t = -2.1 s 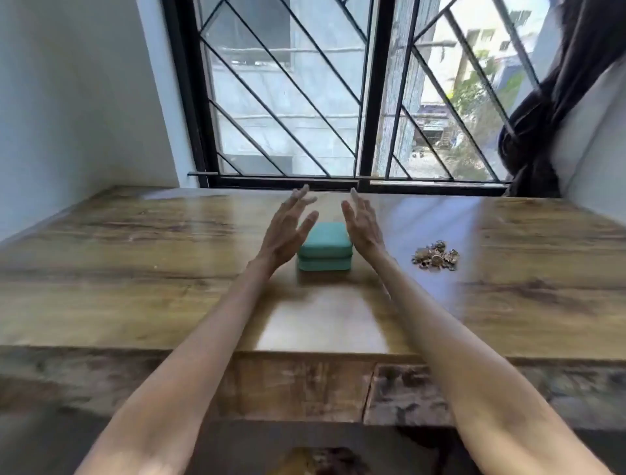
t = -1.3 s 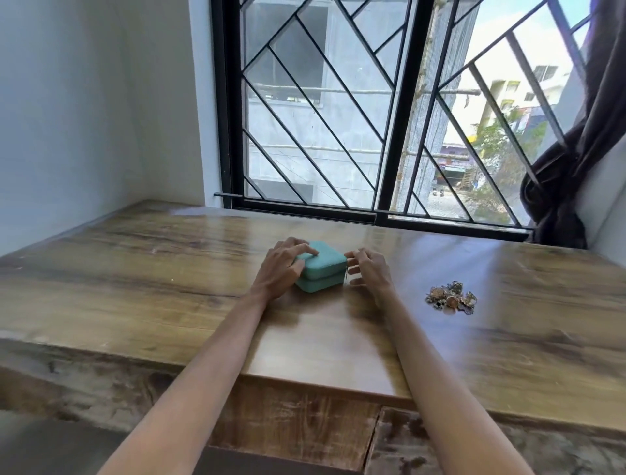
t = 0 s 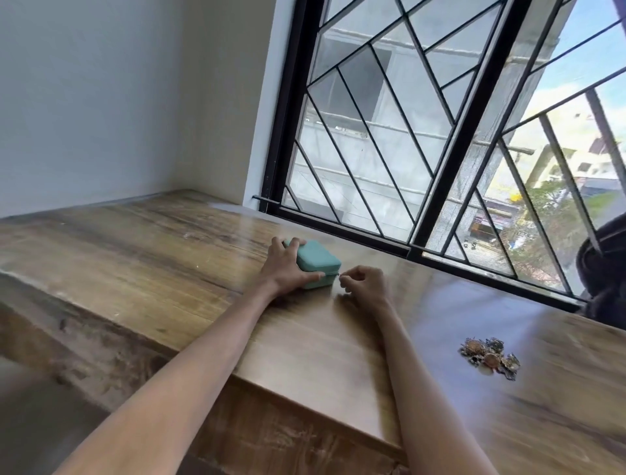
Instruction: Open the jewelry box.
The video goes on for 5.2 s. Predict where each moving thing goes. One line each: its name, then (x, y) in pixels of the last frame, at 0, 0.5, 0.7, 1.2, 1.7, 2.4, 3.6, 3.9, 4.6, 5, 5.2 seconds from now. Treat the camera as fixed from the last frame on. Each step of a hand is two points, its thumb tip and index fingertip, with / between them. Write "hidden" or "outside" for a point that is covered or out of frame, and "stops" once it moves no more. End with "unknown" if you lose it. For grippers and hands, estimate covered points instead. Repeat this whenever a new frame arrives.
teal jewelry box: (316, 264) (323, 274) (326, 275) (332, 275) (341, 280) (340, 279) (339, 277) (342, 276) (344, 281) (340, 280) (338, 280)
left hand: (323, 276)/(304, 243) (331, 261)/(315, 257) (318, 286)/(320, 256) (326, 287)/(325, 257) (336, 300)/(324, 265) (332, 281)/(322, 277) (318, 261)/(326, 258) (310, 261)/(320, 245) (335, 262)/(330, 258) (333, 229)/(336, 249) (334, 229)/(335, 253)
right hand: (340, 283)/(338, 282) (346, 286)/(342, 285) (351, 283)/(352, 285) (350, 293)/(352, 296) (360, 274)/(354, 262) (346, 283)/(343, 272) (355, 282)/(347, 270) (371, 281)/(370, 260) (358, 290)/(370, 260) (355, 294)/(366, 259) (360, 295)/(362, 259)

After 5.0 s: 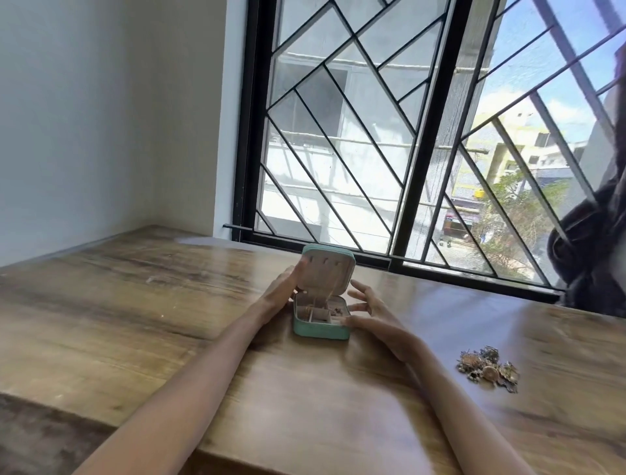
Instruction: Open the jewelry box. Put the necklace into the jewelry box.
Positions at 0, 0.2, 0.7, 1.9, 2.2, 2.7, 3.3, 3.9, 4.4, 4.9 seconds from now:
teal jewelry box: (323, 309) (321, 308) (319, 308) (303, 320) (305, 320) (298, 316) (304, 317) stops
thick gold chain necklace: hidden hidden (309, 308) hidden hidden (289, 310) (309, 290) (434, 311) (417, 353) (372, 316)
left hand: (308, 255)/(315, 274) (310, 254)/(315, 278) (298, 259)/(288, 282) (319, 266)/(316, 261) (310, 268)/(307, 269) (320, 253)/(316, 257) (341, 234)/(337, 235) (421, 217)/(418, 217) (414, 251)/(411, 256) (329, 238)/(330, 241)
right hand: (340, 322)/(347, 280) (346, 322)/(343, 282) (349, 322)/(343, 284) (322, 281)/(329, 273) (323, 285)/(326, 272) (323, 284)/(323, 269) (343, 243)/(337, 237) (417, 223)/(412, 227) (402, 318)/(399, 308) (400, 335)/(397, 334)

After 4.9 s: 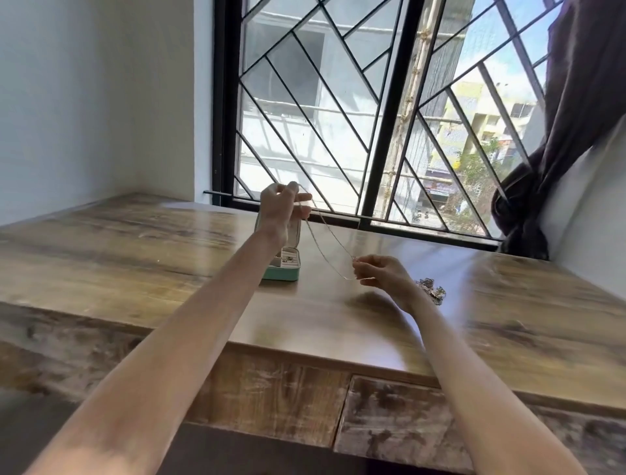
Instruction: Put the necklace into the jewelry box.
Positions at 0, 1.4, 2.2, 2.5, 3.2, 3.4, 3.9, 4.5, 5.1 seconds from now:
thick gold chain necklace: (330, 248) (370, 294) (338, 280) (336, 278) (340, 275) (338, 274) (328, 274) (320, 289) (320, 289)
left hand: (296, 190)/(296, 192) (358, 216)/(354, 216) (329, 246)/(327, 240) (332, 246)/(328, 237) (346, 288)/(337, 248) (341, 293)/(330, 248) (330, 294)/(317, 246) (259, 219)/(251, 209) (260, 214)/(253, 213)
right hand: (354, 266)/(353, 266) (362, 212)/(354, 217) (326, 252)/(334, 260) (330, 255)/(335, 254) (338, 258)/(338, 248) (335, 259)/(332, 252) (330, 259)/(321, 252) (288, 219)/(288, 219) (279, 224)/(280, 232)

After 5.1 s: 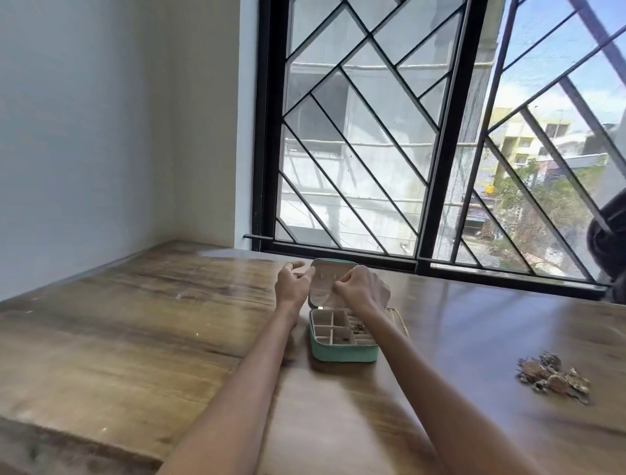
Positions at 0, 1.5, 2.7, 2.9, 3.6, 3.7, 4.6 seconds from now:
thin gold pendant necklace: hidden (338, 290) (323, 277) (321, 282) (330, 281) (334, 282) (336, 264)
left hand: (314, 267)/(304, 265) (318, 267)/(315, 262) (315, 266)/(313, 259) (308, 266)/(307, 261) (319, 261)/(324, 254) (321, 259)/(326, 251) (313, 247)/(320, 248)
right hand: (337, 279)/(338, 288) (345, 276)/(342, 273) (329, 251)/(327, 260) (331, 257)/(325, 264) (333, 261)/(334, 260) (335, 259)/(336, 257) (348, 263)/(344, 278)

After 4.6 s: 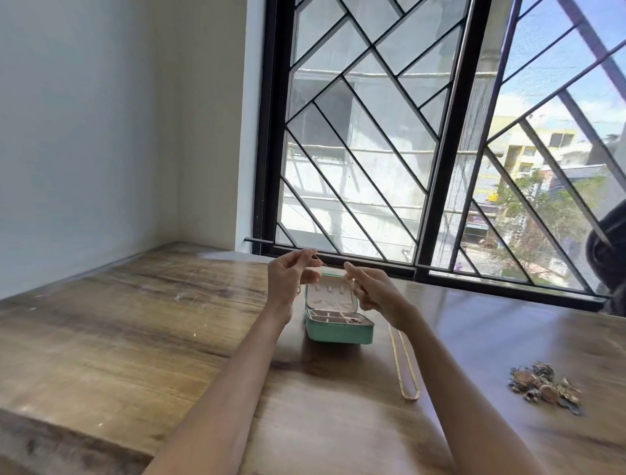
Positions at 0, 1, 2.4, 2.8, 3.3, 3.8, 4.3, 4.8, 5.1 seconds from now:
teal jewelry box: (336, 316) (336, 316) (336, 316) (336, 316) (336, 316) (336, 316) (332, 321) (326, 321) (325, 324)
thin gold pendant necklace: (331, 269) (453, 231) (598, 459) (508, 389) (480, 368) stops
thin silver pendant necklace: (353, 326) (353, 326) (353, 326) (353, 326) (353, 326) (353, 326) (353, 326) (340, 327) (340, 327)
left hand: (310, 252)/(316, 253) (358, 261)/(358, 266) (440, 327)/(430, 322) (425, 328)/(420, 324) (415, 307)/(413, 307) (300, 289)/(297, 285) (316, 293)/(300, 287) (309, 286)/(298, 277) (313, 285)/(311, 265)
right hand: (344, 268)/(340, 283) (419, 199)/(419, 206) (433, 309)/(441, 317) (423, 321)/(432, 328) (423, 304)/(436, 311) (345, 297)/(358, 310) (355, 310)/(356, 299) (338, 323)/(336, 320) (341, 329)/(336, 324)

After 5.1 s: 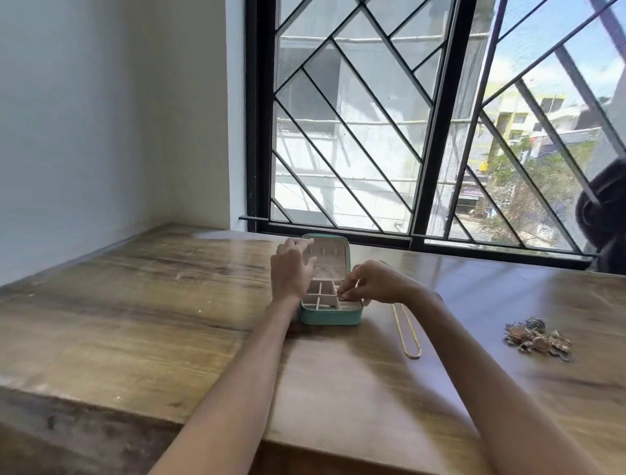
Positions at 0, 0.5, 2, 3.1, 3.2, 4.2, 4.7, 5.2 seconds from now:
thin silver pendant necklace: (342, 296) (339, 269) (358, 235) (359, 249) (362, 250) (392, 296) (390, 309) (376, 306)
left hand: (314, 257)/(310, 238) (341, 261)/(342, 264) (329, 245)/(333, 241) (339, 198)/(341, 174) (345, 195)/(346, 176) (403, 208)/(403, 190) (408, 219)/(404, 204) (380, 247)/(380, 239)
right hand: (343, 297)/(338, 294) (344, 260)/(344, 260) (408, 205)/(412, 205) (381, 293)/(385, 292) (381, 296)/(383, 295) (401, 213)/(393, 200) (408, 224)/(401, 217) (385, 245)/(383, 246)

